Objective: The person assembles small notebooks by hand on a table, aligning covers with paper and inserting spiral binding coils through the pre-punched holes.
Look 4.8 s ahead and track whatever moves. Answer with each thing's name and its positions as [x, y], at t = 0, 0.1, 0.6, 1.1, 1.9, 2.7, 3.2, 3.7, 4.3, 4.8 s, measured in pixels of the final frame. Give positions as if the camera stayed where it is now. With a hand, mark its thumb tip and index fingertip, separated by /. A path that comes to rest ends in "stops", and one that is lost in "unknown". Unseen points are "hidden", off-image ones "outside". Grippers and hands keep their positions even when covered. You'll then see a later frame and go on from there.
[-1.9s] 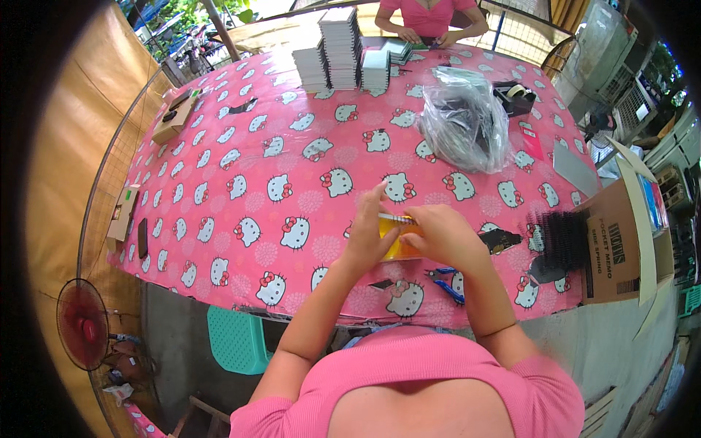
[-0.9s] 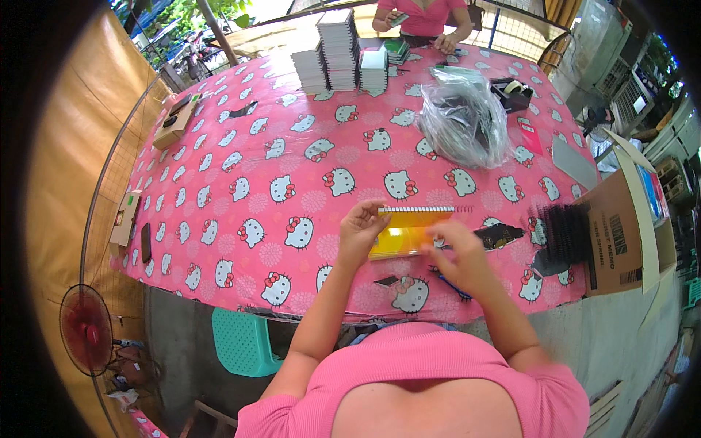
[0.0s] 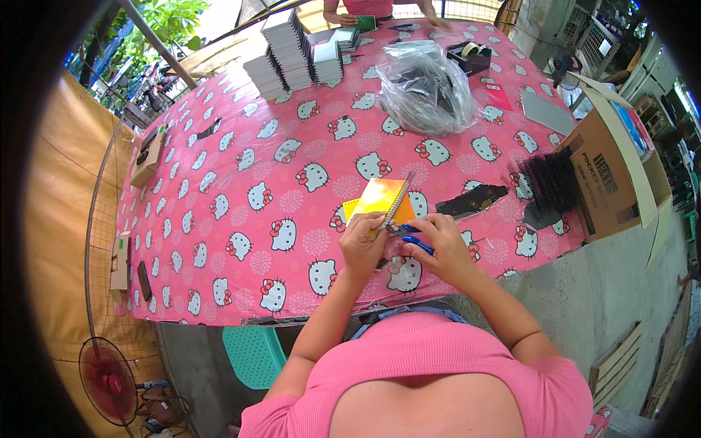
blue-handled cutting pliers: [410, 235] [410, 236] [435, 187] [434, 190] [435, 188] [433, 204] [449, 245] stops
yellow-orange pocket notebook: [380, 201] [380, 202] [384, 201] [385, 202] [385, 202] [384, 201] [318, 205] [321, 210] stops
yellow-orange pocket notebook: [403, 212] [403, 212] [403, 212] [403, 212] [403, 212] [403, 212] [403, 212] [403, 212] [376, 197] [376, 202]
black spiral binding coil: [398, 201] [397, 202] [403, 204] [402, 208] [402, 207] [401, 210] [302, 201] [306, 211] stops
black spiral binding coil: hidden hidden hidden hidden hidden hidden hidden hidden [519, 185] [433, 191]
left hand: [388, 225]/[382, 220] [387, 225]/[382, 220] [396, 249]/[406, 204] [385, 240]/[406, 204] [385, 241]/[407, 203] [386, 239]/[406, 202] [297, 206]/[296, 201] [369, 185]/[366, 177] [389, 200]/[385, 186] [398, 207]/[391, 200]
right hand: [410, 246]/[416, 220] [410, 247]/[412, 227] [440, 199]/[440, 180] [433, 198]/[434, 181] [434, 199]/[447, 185] [427, 202]/[438, 202] [426, 210]/[426, 195] [462, 39]/[466, 35] [513, 186]/[516, 182] [424, 195]/[420, 184]

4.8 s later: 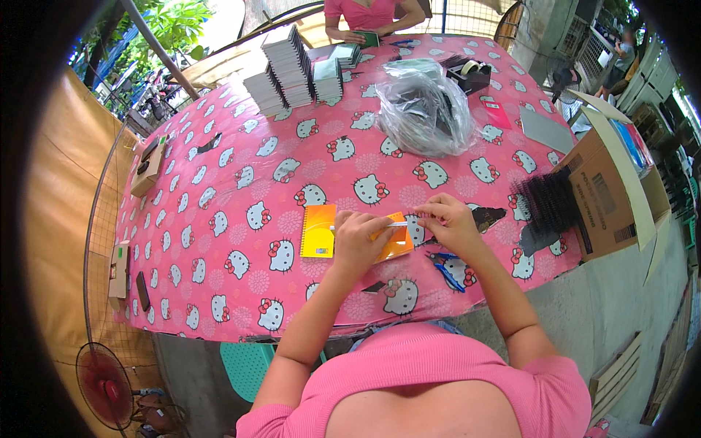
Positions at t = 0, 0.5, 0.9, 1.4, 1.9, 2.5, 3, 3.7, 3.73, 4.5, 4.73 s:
yellow-orange pocket notebook: [372, 228] [369, 233] [372, 233] [373, 233] [370, 236] [375, 229] [376, 231] [372, 228] [372, 229] [372, 212] [380, 225]
black spiral binding coil: [429, 217] [415, 225] [413, 224] [411, 227] [416, 230] [404, 227] [397, 227] [386, 216] [387, 217] [380, 201] [399, 224]
left hand: [395, 232]/[388, 225] [394, 231]/[389, 223] [394, 233]/[390, 224] [390, 234]/[386, 225] [390, 237]/[385, 226] [386, 235]/[380, 209] [384, 229]/[377, 198] [367, 222]/[360, 205] [367, 223]/[360, 206] [374, 219]/[366, 212] [393, 249]/[384, 243]
right hand: [421, 221]/[417, 209] [416, 230]/[405, 214] [402, 227]/[408, 215] [401, 227]/[408, 222] [415, 217]/[423, 209] [403, 247]/[408, 233] [391, 243]/[394, 229] [380, 237]/[386, 222] [379, 237]/[386, 222] [441, 265]/[448, 246] [433, 270]/[440, 251]

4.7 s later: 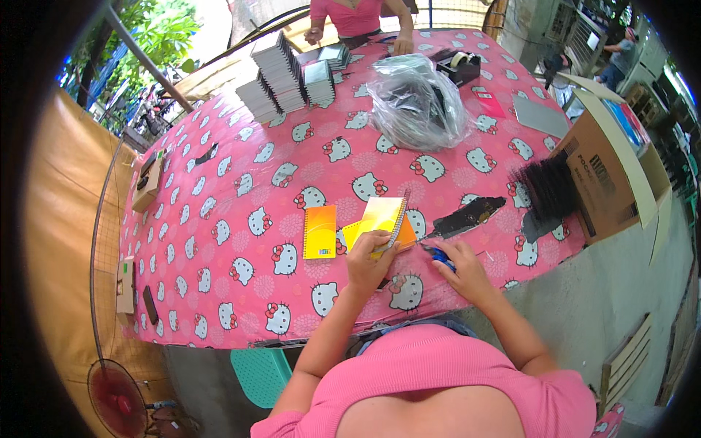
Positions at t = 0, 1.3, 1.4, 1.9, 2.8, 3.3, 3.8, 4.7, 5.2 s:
blue-handled cutting pliers: [439, 256] [432, 205] [432, 208] [433, 207] [441, 224] [453, 239] stops
yellow-orange pocket notebook: [381, 221] [384, 224] [384, 224] [385, 223] [382, 225] [310, 232] [316, 234] [325, 236] [325, 236]
yellow-orange pocket notebook: [403, 233] [403, 233] [403, 233] [403, 233] [403, 233] [403, 233] [403, 233] [379, 213] [378, 225]
black spiral binding coil: [400, 219] [403, 225] [403, 225] [401, 229] [399, 232] [307, 218] [308, 226] [308, 236] [308, 236]
black spiral binding coil: hidden hidden hidden hidden hidden hidden hidden [520, 191] [431, 207]
left hand: [396, 245]/[386, 239] [413, 249]/[406, 216] [413, 250]/[406, 217] [412, 248]/[407, 216] [412, 255]/[407, 218] [297, 222]/[297, 208] unknown
right hand: [438, 263]/[443, 244] [431, 214]/[430, 197] [431, 218]/[433, 199] [430, 217]/[446, 203] [435, 234]/[449, 220] [361, 184]/[347, 173] [353, 97]/[355, 95] [522, 188]/[526, 186] [424, 209]/[419, 197]

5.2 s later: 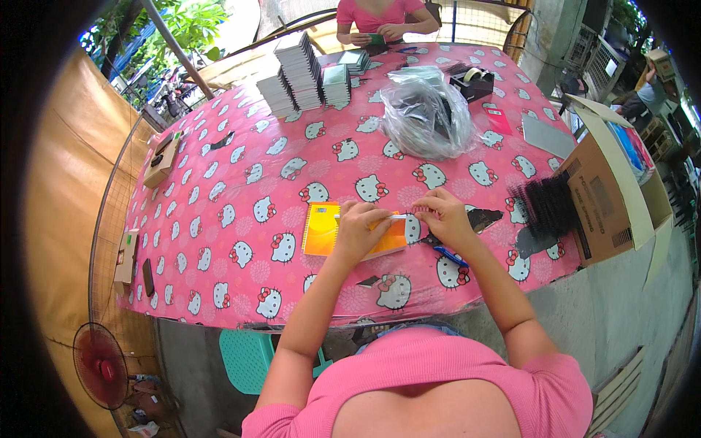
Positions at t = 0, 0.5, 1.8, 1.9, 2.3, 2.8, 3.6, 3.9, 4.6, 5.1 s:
yellow-orange pocket notebook: [372, 222] [371, 222] [354, 228] [356, 227] [371, 229] [387, 237] [379, 230] [378, 232] [346, 227] [366, 224]
black spiral binding coil: [425, 211] [420, 215] [409, 222] [407, 221] hidden hidden hidden hidden [414, 224] [407, 221]
left hand: [394, 222]/[388, 216] [393, 221]/[387, 214] [393, 226]/[389, 215] [395, 227]/[392, 217] [390, 230]/[387, 220] [380, 232]/[377, 222] [384, 230]/[380, 219] stops
right hand: [418, 213]/[414, 201] [411, 217]/[407, 210] [397, 219]/[407, 216] [403, 219]/[410, 215] [408, 348]/[412, 347] [433, 339]/[443, 339] [430, 338]/[439, 333] [413, 337]/[423, 339] [404, 232]/[411, 213] [400, 223]/[403, 216]

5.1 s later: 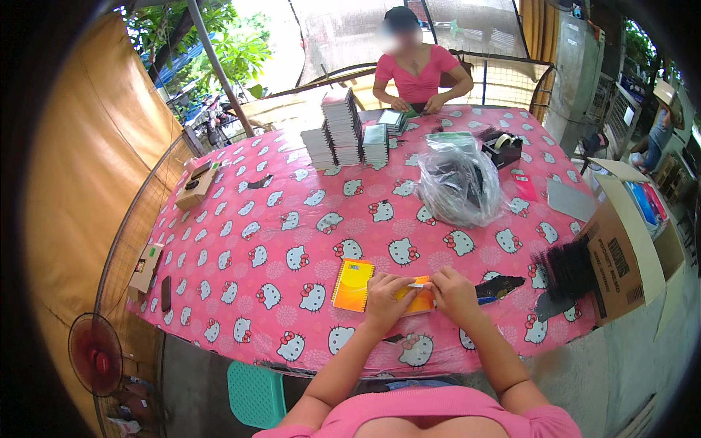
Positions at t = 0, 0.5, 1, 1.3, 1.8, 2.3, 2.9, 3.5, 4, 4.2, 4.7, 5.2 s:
blue-handled cutting pliers: [485, 301] [485, 301] [485, 301] [485, 301] [485, 301] [485, 301] [485, 301] [442, 320] [431, 319] [430, 329] [455, 276] [456, 276]
black spiral binding coil: [437, 285] [438, 285] [420, 282] [412, 280] [404, 280] [401, 281] [420, 273] [428, 288] stops
left hand: [416, 290]/[411, 280] [415, 292]/[409, 280] [412, 286]/[407, 260] [411, 287]/[404, 259] [392, 285]/[388, 271] [388, 287]/[387, 273] [405, 288]/[398, 281] [414, 317]/[412, 310] [413, 318]/[412, 310] [411, 319]/[412, 312] [410, 321]/[423, 299] [406, 322]/[421, 300]
right hand: [431, 286]/[434, 280] [430, 281]/[442, 270] [423, 291]/[426, 278] [412, 302]/[421, 291] [406, 302]/[417, 290] [400, 298]/[408, 285] [458, 336]/[467, 312] [443, 333]/[450, 316] [432, 333]/[440, 318] [436, 328]/[429, 338] [458, 287]/[461, 271] [454, 289]/[464, 272]

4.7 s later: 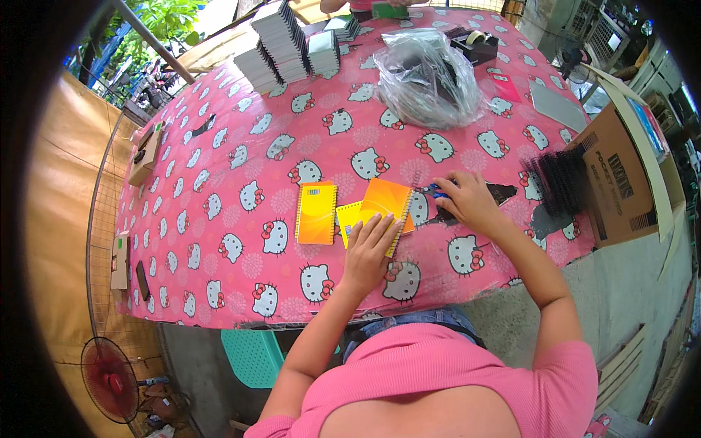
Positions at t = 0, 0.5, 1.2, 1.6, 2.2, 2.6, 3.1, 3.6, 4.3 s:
blue-handled cutting pliers: [436, 192] [438, 192] [440, 192] [431, 192] [438, 216] [465, 228] stops
yellow-orange pocket notebook: [384, 209] [384, 209] [383, 208] [383, 209] [346, 204] [313, 216] stops
yellow-orange pocket notebook: [352, 220] [352, 220] [352, 220] [352, 220] [352, 220] [352, 220] [379, 219] [373, 217] [371, 218]
black spiral binding coil: [404, 215] [403, 214] [401, 218] [401, 219] [336, 205] [294, 216] stops
black spiral binding coil: hidden hidden hidden hidden hidden hidden hidden [533, 172] [420, 209]
left hand: [387, 248]/[399, 221] [383, 249]/[397, 222] [382, 248]/[396, 221] [381, 248]/[397, 222] [337, 219]/[332, 204] [299, 233]/[293, 230] [372, 202]/[369, 189] [380, 203]/[376, 189] [395, 222]/[388, 213]
right hand: [439, 201]/[440, 182] [434, 204]/[443, 183] [439, 201]/[449, 183] [437, 199]/[445, 181] [445, 224]/[455, 204] [440, 134]/[443, 126] [499, 117]/[508, 111] [527, 178]/[532, 174] [402, 208]/[403, 202]

